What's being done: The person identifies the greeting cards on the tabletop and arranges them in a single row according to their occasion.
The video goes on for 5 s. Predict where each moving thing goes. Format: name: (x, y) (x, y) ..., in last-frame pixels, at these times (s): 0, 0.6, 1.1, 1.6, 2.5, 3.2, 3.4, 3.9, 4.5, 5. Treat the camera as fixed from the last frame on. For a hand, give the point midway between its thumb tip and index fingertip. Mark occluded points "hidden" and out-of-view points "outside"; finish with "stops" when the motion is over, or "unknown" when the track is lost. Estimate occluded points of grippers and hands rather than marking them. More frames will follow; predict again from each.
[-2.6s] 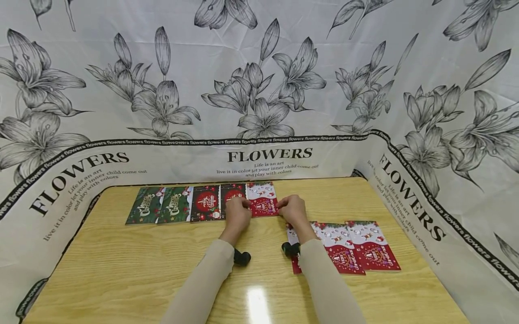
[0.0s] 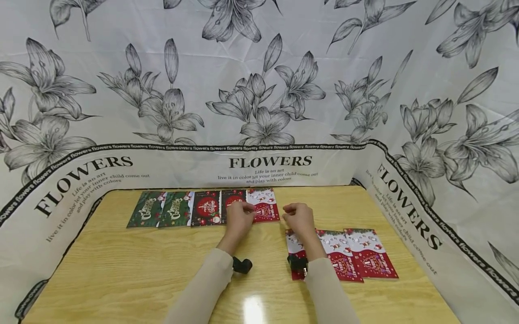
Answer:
red and white Christmas card: (302, 252) (302, 252) (302, 252) (302, 252) (307, 253) (304, 249) (303, 247) (303, 240) (311, 232) (309, 227)
left hand: (265, 210) (286, 221) (295, 231) (294, 234) (297, 235) (294, 232) (292, 230) (296, 232) (301, 242) (299, 238)
right hand: (292, 211) (313, 215) (323, 225) (323, 229) (322, 230) (319, 226) (317, 225) (320, 219) (333, 213) (330, 212)

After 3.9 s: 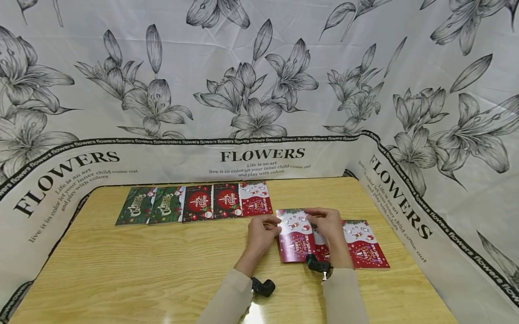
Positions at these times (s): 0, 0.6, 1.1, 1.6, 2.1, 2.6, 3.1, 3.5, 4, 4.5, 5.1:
red and white Christmas card: (295, 236) (303, 227) (301, 223) (287, 209) (282, 206) (282, 206) (282, 202) (282, 196) stops
left hand: (289, 225) (294, 235) (292, 231) (282, 220) (277, 217) (276, 217) (278, 214) (277, 207) stops
right hand: (313, 212) (326, 206) (323, 205) (311, 210) (306, 216) (306, 216) (307, 212) (306, 205) stops

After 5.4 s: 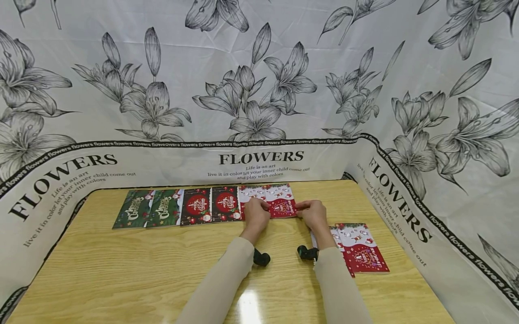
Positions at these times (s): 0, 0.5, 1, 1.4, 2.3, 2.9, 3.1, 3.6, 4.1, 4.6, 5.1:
left hand: (276, 210) (276, 210) (276, 210) (278, 210) (281, 207) (297, 213) (304, 217) (315, 226) (321, 232) stops
right hand: (304, 208) (303, 209) (303, 209) (303, 209) (308, 204) (325, 207) (330, 210) (344, 217) (347, 224) (348, 228) (347, 229)

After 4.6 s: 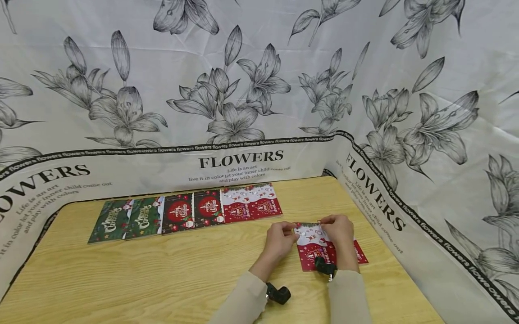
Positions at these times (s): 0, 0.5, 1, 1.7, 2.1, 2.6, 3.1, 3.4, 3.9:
red and white Christmas card: (315, 247) (315, 246) (314, 246) (310, 242) (308, 239) (306, 236) (310, 231) (310, 229) (309, 226)
left hand: (305, 230) (306, 231) (306, 231) (300, 228) (297, 226) (296, 224) (303, 234) stops
right hand: (329, 223) (329, 224) (328, 223) (323, 218) (320, 216) (320, 212) (327, 208) stops

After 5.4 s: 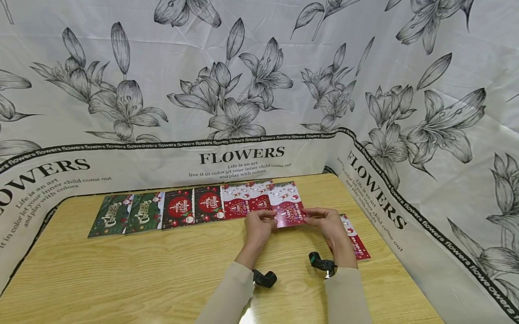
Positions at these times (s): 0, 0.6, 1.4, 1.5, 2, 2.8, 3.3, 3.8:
red and white Christmas card: (288, 204) (287, 205) (286, 198) (287, 196) (290, 190) (291, 193) stops
left hand: (285, 217) (284, 217) (282, 210) (282, 209) (284, 201) (288, 205) stops
right hand: (311, 213) (311, 213) (311, 206) (311, 204) (313, 197) (314, 200) stops

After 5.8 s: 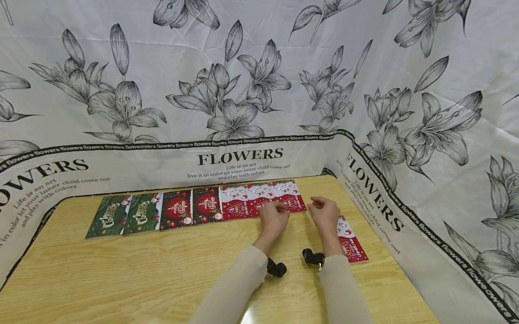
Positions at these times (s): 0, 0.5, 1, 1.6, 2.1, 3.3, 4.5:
red and white Christmas card: (347, 239) (347, 239) (347, 239) (340, 238) (340, 237) (338, 238) (336, 229)
left hand: (296, 209) (307, 216) (318, 220) (326, 223) (327, 223) (327, 227) (330, 237)
right hand: (318, 200) (330, 204) (346, 208) (353, 216) (352, 220) (347, 221) (349, 212)

